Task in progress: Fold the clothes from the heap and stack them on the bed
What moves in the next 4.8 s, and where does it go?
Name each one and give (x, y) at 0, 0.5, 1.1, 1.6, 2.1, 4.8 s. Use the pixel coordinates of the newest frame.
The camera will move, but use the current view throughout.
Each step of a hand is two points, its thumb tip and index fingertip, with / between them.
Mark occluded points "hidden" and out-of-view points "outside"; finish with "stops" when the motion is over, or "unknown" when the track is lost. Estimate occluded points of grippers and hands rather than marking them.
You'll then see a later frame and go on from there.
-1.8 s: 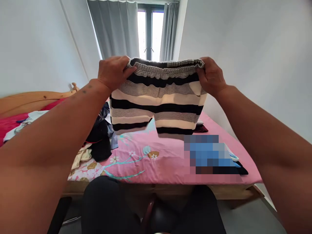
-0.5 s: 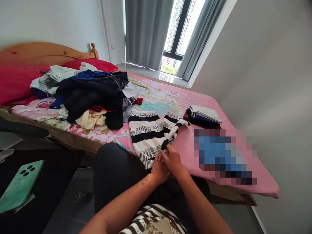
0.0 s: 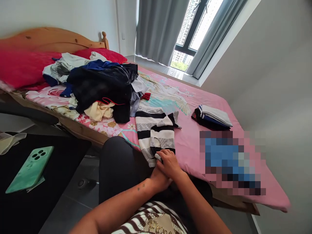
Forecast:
black and white striped shorts: (155, 132) (155, 132) (155, 132) (156, 131) (159, 135) (236, 144)
left hand: (173, 178)/(176, 168) (157, 158)/(156, 157) (156, 154)/(159, 156) (158, 153)/(161, 153) (168, 162)/(168, 160) (166, 115)/(161, 115)
right hand: (159, 160)/(157, 152) (161, 156)/(160, 148) (160, 160)/(154, 152) (177, 159)/(173, 158) (177, 152)/(172, 153) unknown

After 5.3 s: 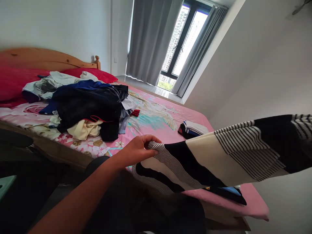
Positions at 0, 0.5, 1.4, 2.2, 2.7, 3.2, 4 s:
black and white striped shorts: (214, 159) (197, 155) (164, 155) (165, 158) (166, 158) (165, 156) (160, 153)
left hand: (158, 152)/(161, 143) (159, 138)/(154, 139) (144, 166)/(145, 161) (132, 146)/(127, 140) (136, 151)/(135, 143) (165, 154)/(166, 149) (162, 163)/(163, 160)

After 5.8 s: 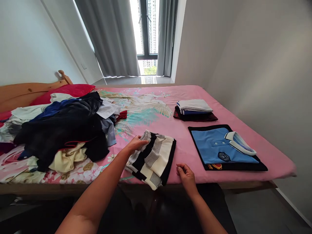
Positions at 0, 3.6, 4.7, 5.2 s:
black and white striped shorts: (153, 158) (160, 167) (210, 83) (193, 96)
left hand: (149, 141)/(146, 138) (144, 161)/(150, 161) (151, 147)/(146, 142) unknown
right hand: (178, 166)/(177, 165) (183, 162)/(179, 158) (217, 89)/(216, 87) (199, 101)/(199, 102)

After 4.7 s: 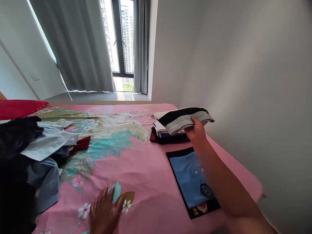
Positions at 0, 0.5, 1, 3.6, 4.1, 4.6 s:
black and white striped shorts: (184, 120) (169, 126) (171, 127) (171, 135) stops
dark navy garment: (14, 146) (14, 146) (14, 146) outside (136, 211) (138, 228)
right hand: (190, 118)/(190, 116) (175, 126)/(176, 125) (183, 128)/(190, 128) unknown

